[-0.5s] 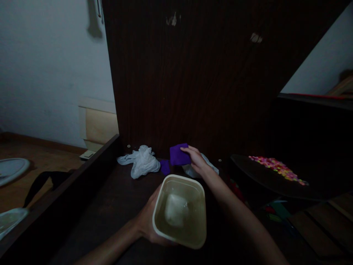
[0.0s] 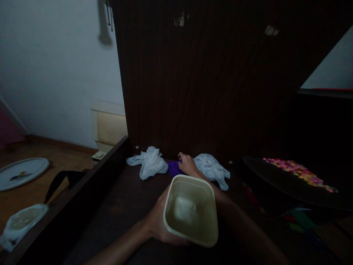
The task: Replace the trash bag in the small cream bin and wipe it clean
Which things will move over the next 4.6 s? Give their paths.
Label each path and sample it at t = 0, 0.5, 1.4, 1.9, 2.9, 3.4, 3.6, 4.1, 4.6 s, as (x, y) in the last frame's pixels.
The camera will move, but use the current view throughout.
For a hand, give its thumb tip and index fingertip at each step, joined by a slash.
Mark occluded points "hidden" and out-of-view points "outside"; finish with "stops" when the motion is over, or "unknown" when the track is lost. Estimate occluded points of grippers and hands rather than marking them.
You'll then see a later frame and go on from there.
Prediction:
small cream bin: (191, 210) (191, 205) (205, 207) (226, 226) stops
white plastic bag: (151, 162) (150, 163) (186, 153) (196, 143) (200, 150) (200, 152) (215, 150) (212, 147) (200, 173)
left hand: (187, 252)/(185, 188) (188, 254)/(187, 184) (199, 228)/(185, 172) (171, 203)/(179, 176) (170, 123)/(169, 122) (175, 126)/(170, 129) (195, 160)/(192, 158) (193, 160)/(191, 143) (168, 150)/(174, 150)
right hand: (174, 159)/(175, 157) (162, 172)/(159, 166) (198, 143)/(196, 147) (210, 129)/(206, 136) (242, 132)/(235, 138) (229, 141)/(232, 146) (234, 126)/(235, 133) (245, 155)/(250, 164) (227, 215)/(213, 217)

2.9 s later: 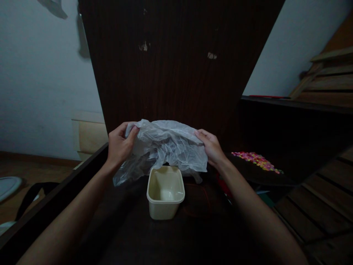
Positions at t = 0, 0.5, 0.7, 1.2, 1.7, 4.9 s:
white plastic bag: (164, 147) (163, 149) (174, 147) (170, 144) (161, 166) (153, 197)
left hand: (138, 127)/(139, 127) (139, 130)/(138, 132) (159, 156)/(157, 155) (163, 158)/(162, 143) (138, 150)/(145, 150) (156, 183)/(161, 174)
right hand: (194, 131)/(193, 136) (187, 139)/(193, 143) (189, 127)/(194, 132) (186, 147)/(191, 153) (181, 196)/(172, 200) unknown

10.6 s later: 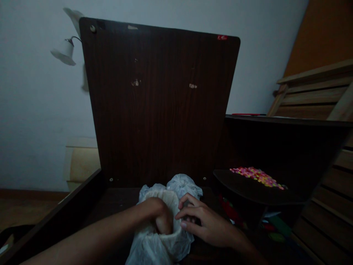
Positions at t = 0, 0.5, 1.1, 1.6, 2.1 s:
white plastic bag: (159, 231) (159, 233) (158, 239) (157, 243) (158, 246)
left hand: (182, 228)/(178, 224) (154, 192)/(158, 187) (152, 192)/(154, 191) (147, 191)/(150, 192) (148, 190)/(151, 188)
right hand: (182, 226)/(173, 222) (190, 210)/(184, 206) (165, 190)/(164, 192) (170, 190)/(168, 192) (172, 191)/(170, 192)

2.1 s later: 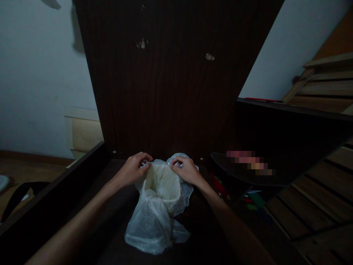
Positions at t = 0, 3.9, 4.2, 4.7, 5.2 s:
left hand: (150, 164)/(153, 162) (170, 204)/(171, 195) (179, 205)/(171, 203) (180, 205)/(173, 201) unknown
right hand: (172, 166)/(170, 167) (196, 213)/(196, 218) (195, 213)/(196, 218) (195, 213)/(196, 217) (198, 220)/(196, 219)

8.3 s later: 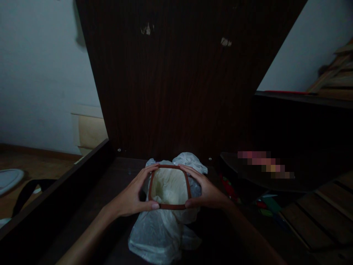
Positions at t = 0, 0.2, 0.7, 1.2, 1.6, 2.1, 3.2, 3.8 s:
left hand: (159, 207)/(159, 168) (158, 207)/(158, 168) (159, 205)/(158, 168) (159, 206)/(158, 168) (160, 209)/(159, 169) (162, 207)/(159, 167) (163, 217)/(162, 165) (165, 215)/(160, 165)
right hand: (184, 210)/(178, 166) (184, 210)/(178, 167) (185, 211)/(178, 166) (184, 211)/(178, 167) (184, 213)/(178, 167) (183, 212)/(178, 166) (181, 216)/(176, 166) (180, 221)/(173, 166)

